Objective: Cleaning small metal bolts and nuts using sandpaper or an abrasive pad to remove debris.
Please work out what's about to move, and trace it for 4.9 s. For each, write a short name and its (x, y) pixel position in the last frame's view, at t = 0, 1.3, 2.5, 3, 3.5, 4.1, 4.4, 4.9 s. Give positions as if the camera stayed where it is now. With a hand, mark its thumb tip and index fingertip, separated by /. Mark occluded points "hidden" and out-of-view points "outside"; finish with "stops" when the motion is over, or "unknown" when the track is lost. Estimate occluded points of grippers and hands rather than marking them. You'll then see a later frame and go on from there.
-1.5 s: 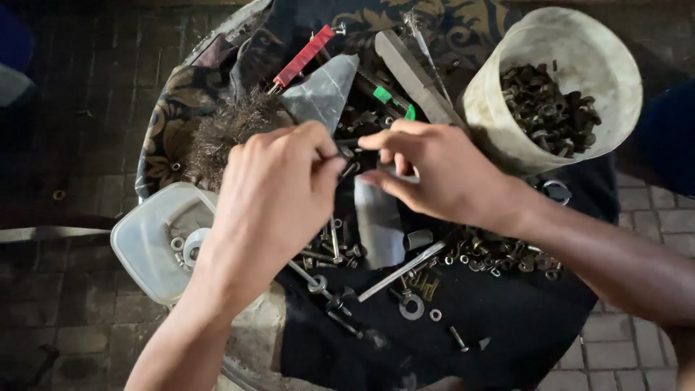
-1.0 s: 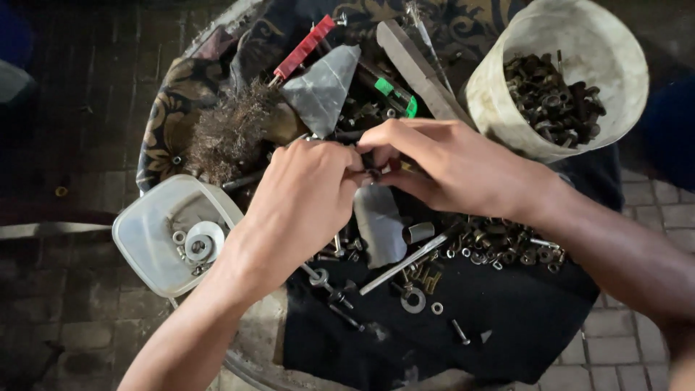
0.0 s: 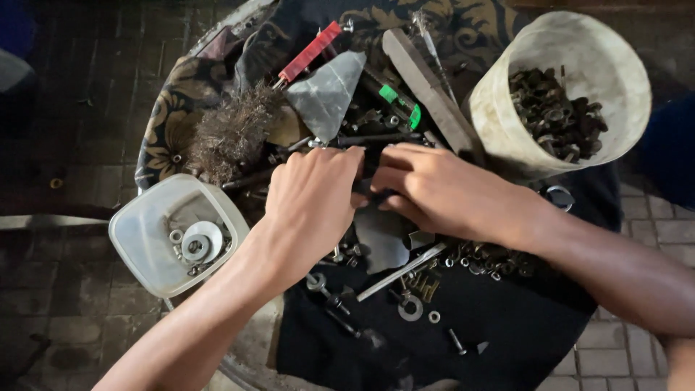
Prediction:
small metal nut: (376, 197) hidden hidden hidden (358, 218) (368, 195) (372, 183) (369, 187)
dark gray sandpaper strip: (382, 232) (382, 243) (361, 241) (366, 248) (366, 248) (369, 240) stops
left hand: (349, 195)/(344, 180) (357, 187)/(344, 183) (326, 183)/(336, 200) (317, 185)/(331, 198) (334, 195)/(333, 194) (316, 189)/(328, 199) stops
right hand: (389, 204)/(358, 188) (370, 216)/(368, 203) (373, 250)/(373, 233) (368, 236)/(369, 221) (362, 235)/(355, 215) (368, 200)/(377, 191) (383, 176)/(383, 179) (375, 193)/(378, 183)

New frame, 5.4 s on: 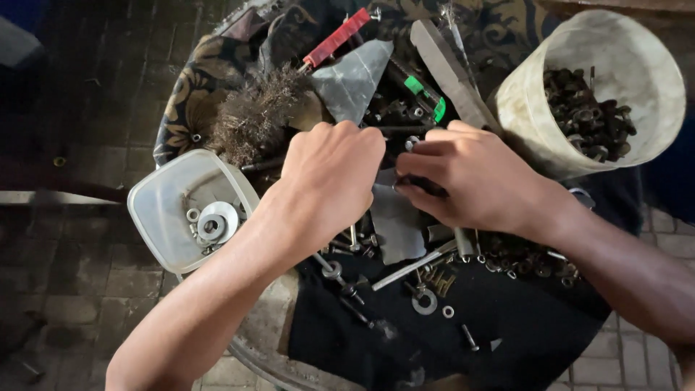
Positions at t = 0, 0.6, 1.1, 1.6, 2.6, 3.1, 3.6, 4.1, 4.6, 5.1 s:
small metal nut: (400, 181) (400, 178) (401, 181) (390, 183) (387, 209) hidden hidden hidden (400, 172) (395, 173)
dark gray sandpaper strip: (396, 220) (398, 222) (397, 220) (398, 221) (397, 230) (396, 216) (390, 184) (394, 196) (404, 218) (404, 222)
left hand: (341, 175)/(348, 181) (339, 171)/(353, 179) (342, 169)/(362, 175) (360, 193)/(362, 177) (357, 182)/(354, 181) (333, 172)/(350, 185) (330, 173)/(345, 185) (343, 177)/(356, 185) (363, 175)/(357, 187) (362, 177)/(354, 185)
right hand: (401, 189)/(403, 175) (406, 185)/(406, 165) (406, 188)/(400, 169) (397, 187)/(401, 173) (387, 209)/(393, 206) (440, 207)/(454, 206) (378, 251)/(379, 241) (388, 239)/(381, 222) (406, 182)/(414, 172) (406, 182)/(409, 167)

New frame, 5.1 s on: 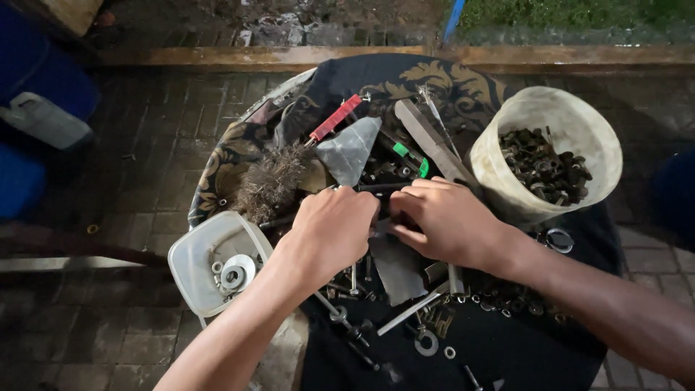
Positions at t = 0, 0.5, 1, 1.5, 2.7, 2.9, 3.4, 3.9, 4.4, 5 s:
right hand: (397, 230)/(399, 217) (396, 244)/(393, 230) (401, 230)/(396, 215) (386, 244)/(384, 230) (395, 236)/(390, 218) (403, 229)/(395, 211) (394, 239)/(385, 219) (399, 239)/(394, 218) stops

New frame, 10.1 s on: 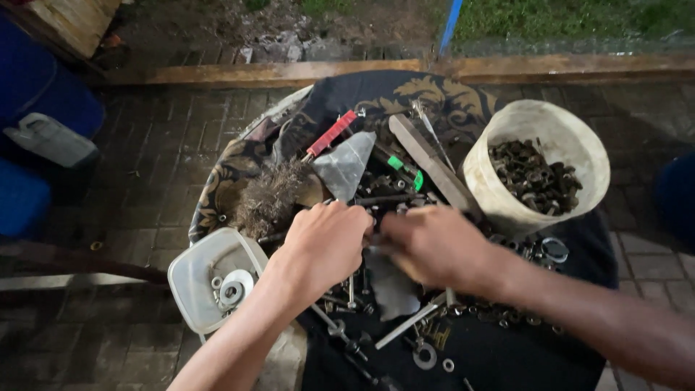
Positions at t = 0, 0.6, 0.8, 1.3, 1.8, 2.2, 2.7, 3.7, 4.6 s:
small metal nut: (382, 240) (377, 249) (395, 229) (392, 231) (389, 234) (386, 236) (387, 237) (388, 239) (393, 228)
right hand: (391, 252)/(389, 241) (387, 263)/(384, 248) (405, 238)/(397, 223) (398, 237)/(391, 220) (384, 264)/(386, 249) (394, 246)/(392, 227) (389, 254)/(385, 239) (396, 246)/(394, 234) (402, 240)/(397, 222)

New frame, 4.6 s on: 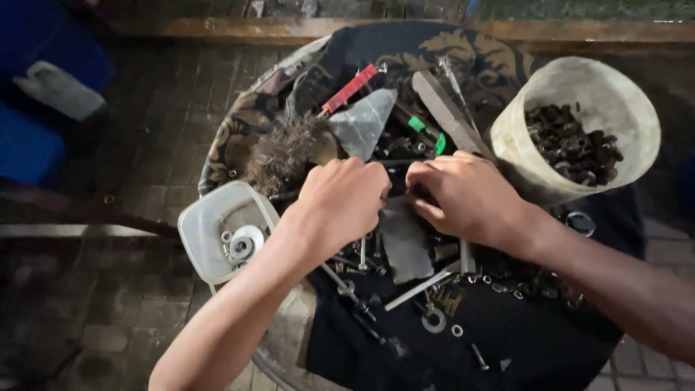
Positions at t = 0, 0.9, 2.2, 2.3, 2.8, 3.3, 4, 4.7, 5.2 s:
small metal nut: (410, 191) hidden (402, 213) (402, 212) (407, 200) (397, 204) (390, 211) hidden hidden
left hand: (364, 203)/(364, 214) (367, 205)/(361, 208) (513, 389)/(562, 359) (463, 334)/(518, 318) (384, 197)/(379, 195) (359, 208)/(373, 186) (361, 204)/(378, 201) (363, 213)/(377, 216) (362, 208)/(382, 195)
right hand: (419, 205)/(415, 185) (396, 227)/(394, 211) (403, 220)/(410, 207) (404, 219)/(410, 206) (406, 212)/(414, 198) (399, 219)/(397, 203) (402, 224)/(389, 205) (408, 226)/(411, 213) (406, 262)/(404, 254)

